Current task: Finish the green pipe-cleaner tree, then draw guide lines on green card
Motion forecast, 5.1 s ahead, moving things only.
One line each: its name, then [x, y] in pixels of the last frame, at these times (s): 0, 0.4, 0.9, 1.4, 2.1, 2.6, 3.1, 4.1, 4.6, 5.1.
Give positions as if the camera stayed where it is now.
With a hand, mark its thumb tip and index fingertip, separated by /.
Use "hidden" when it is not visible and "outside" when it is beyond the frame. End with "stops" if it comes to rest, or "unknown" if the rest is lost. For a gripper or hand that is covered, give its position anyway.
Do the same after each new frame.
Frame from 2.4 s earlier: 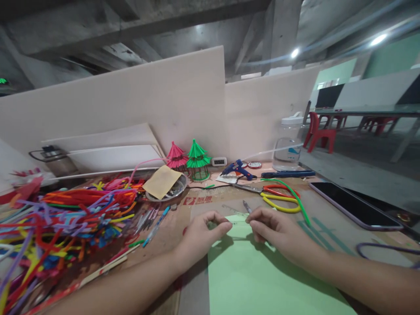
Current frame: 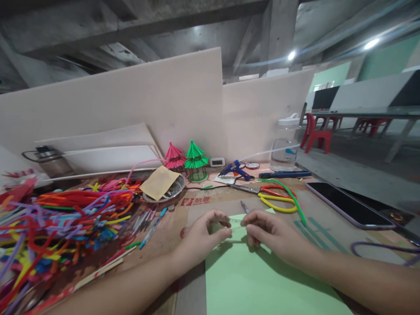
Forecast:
clear triangular ruler: [236, 227] [236, 228] [237, 231] [235, 225] [236, 225] [237, 224] [232, 220] [215, 252] [245, 246] [242, 237]
purple pen: [253, 221] [253, 221] [253, 221] [253, 221] [253, 221] [253, 221] [253, 221] [281, 216] [272, 205] [272, 206]
left hand: [233, 231]/[226, 224] [230, 233]/[229, 225] [234, 239]/[231, 229] [230, 228]/[226, 225] [229, 229]/[227, 223] [225, 229]/[227, 216] [216, 208]/[218, 205] [225, 215]/[226, 224] [245, 246]/[247, 238] [239, 247]/[233, 239]
right hand: [241, 225]/[243, 229] [240, 225]/[243, 228] [240, 226]/[243, 229] [242, 223]/[244, 224] [241, 223]/[243, 225] [250, 224]/[251, 223] [248, 222]/[246, 219] [259, 213]/[265, 213] [256, 199]/[254, 202] [255, 201]/[253, 203]

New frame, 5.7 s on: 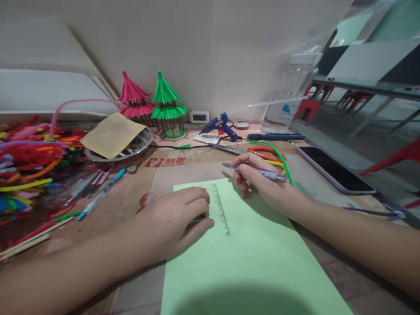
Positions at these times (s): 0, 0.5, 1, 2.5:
purple pen: [256, 171] [256, 171] [255, 172] [257, 181]
left hand: [211, 220]/[205, 220] [214, 221]/[217, 208] [216, 220]/[218, 211] [206, 207]/[203, 182]
right hand: [239, 165]/[234, 168] [238, 166]/[233, 168] [237, 165]/[233, 168] [234, 173]/[226, 172]

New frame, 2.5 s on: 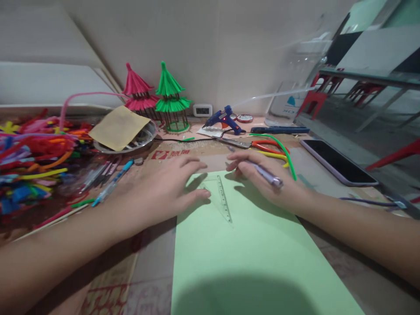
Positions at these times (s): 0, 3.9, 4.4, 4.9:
purple pen: [260, 171] hidden [243, 144] [245, 145]
light green card: [248, 243] [295, 254] [291, 247] [307, 243]
translucent plastic sheet: [219, 227] [199, 235] [212, 215] [216, 216]
left hand: [210, 195]/[206, 173] [204, 260]/[212, 227] [203, 190]/[204, 182] [225, 242]/[220, 255]
right hand: [237, 163]/[230, 163] [226, 154]/[230, 153] [225, 148]/[221, 143] [226, 151]/[223, 148]

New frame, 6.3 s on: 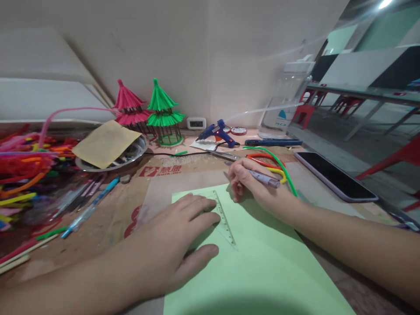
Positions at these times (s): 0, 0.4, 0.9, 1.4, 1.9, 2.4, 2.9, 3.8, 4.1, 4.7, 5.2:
left hand: [214, 246]/[220, 226] [213, 245]/[226, 221] [213, 245]/[225, 220] [212, 245]/[226, 224] [212, 245]/[224, 227] [213, 243]/[224, 224] [213, 246]/[224, 225] [209, 238]/[226, 223] stops
right hand: [233, 166]/[233, 179] [231, 166]/[231, 179] [230, 168]/[230, 180] [231, 169]/[230, 180] [231, 170]/[230, 180] [231, 169]/[229, 179] [227, 175]/[225, 175] [229, 176]/[234, 180] [228, 180]/[231, 184] stops

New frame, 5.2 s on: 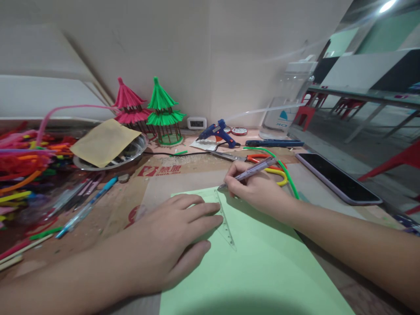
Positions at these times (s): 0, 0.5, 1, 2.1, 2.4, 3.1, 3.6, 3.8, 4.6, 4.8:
purple pen: [247, 173] [247, 173] [248, 172] [247, 173] [247, 174] [247, 172] [248, 176] [247, 177] [252, 190] [254, 193]
right hand: [228, 181]/[230, 185] [227, 182]/[230, 185] [227, 178]/[231, 183] [227, 182]/[230, 185] [227, 183]/[230, 186] [227, 181]/[230, 185] [228, 184]/[230, 188] [229, 187]/[232, 191] [236, 210]/[240, 211] [237, 215]/[241, 216]

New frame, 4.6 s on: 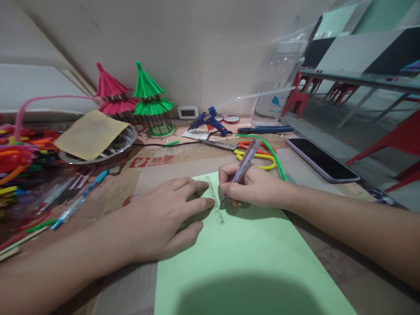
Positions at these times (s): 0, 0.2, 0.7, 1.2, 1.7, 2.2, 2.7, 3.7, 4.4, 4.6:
purple pen: [240, 174] [241, 176] [243, 179] [243, 179] [243, 179] [243, 177] [242, 179] [244, 161] [241, 166] [241, 166]
right hand: [224, 193]/[228, 194] [225, 198]/[229, 198] [229, 202]/[233, 205] [228, 205]/[232, 206] [228, 204]/[232, 205] [228, 200]/[232, 200] [227, 204]/[232, 204] [222, 177]/[226, 178] [222, 181]/[226, 183] [221, 180]/[226, 183]

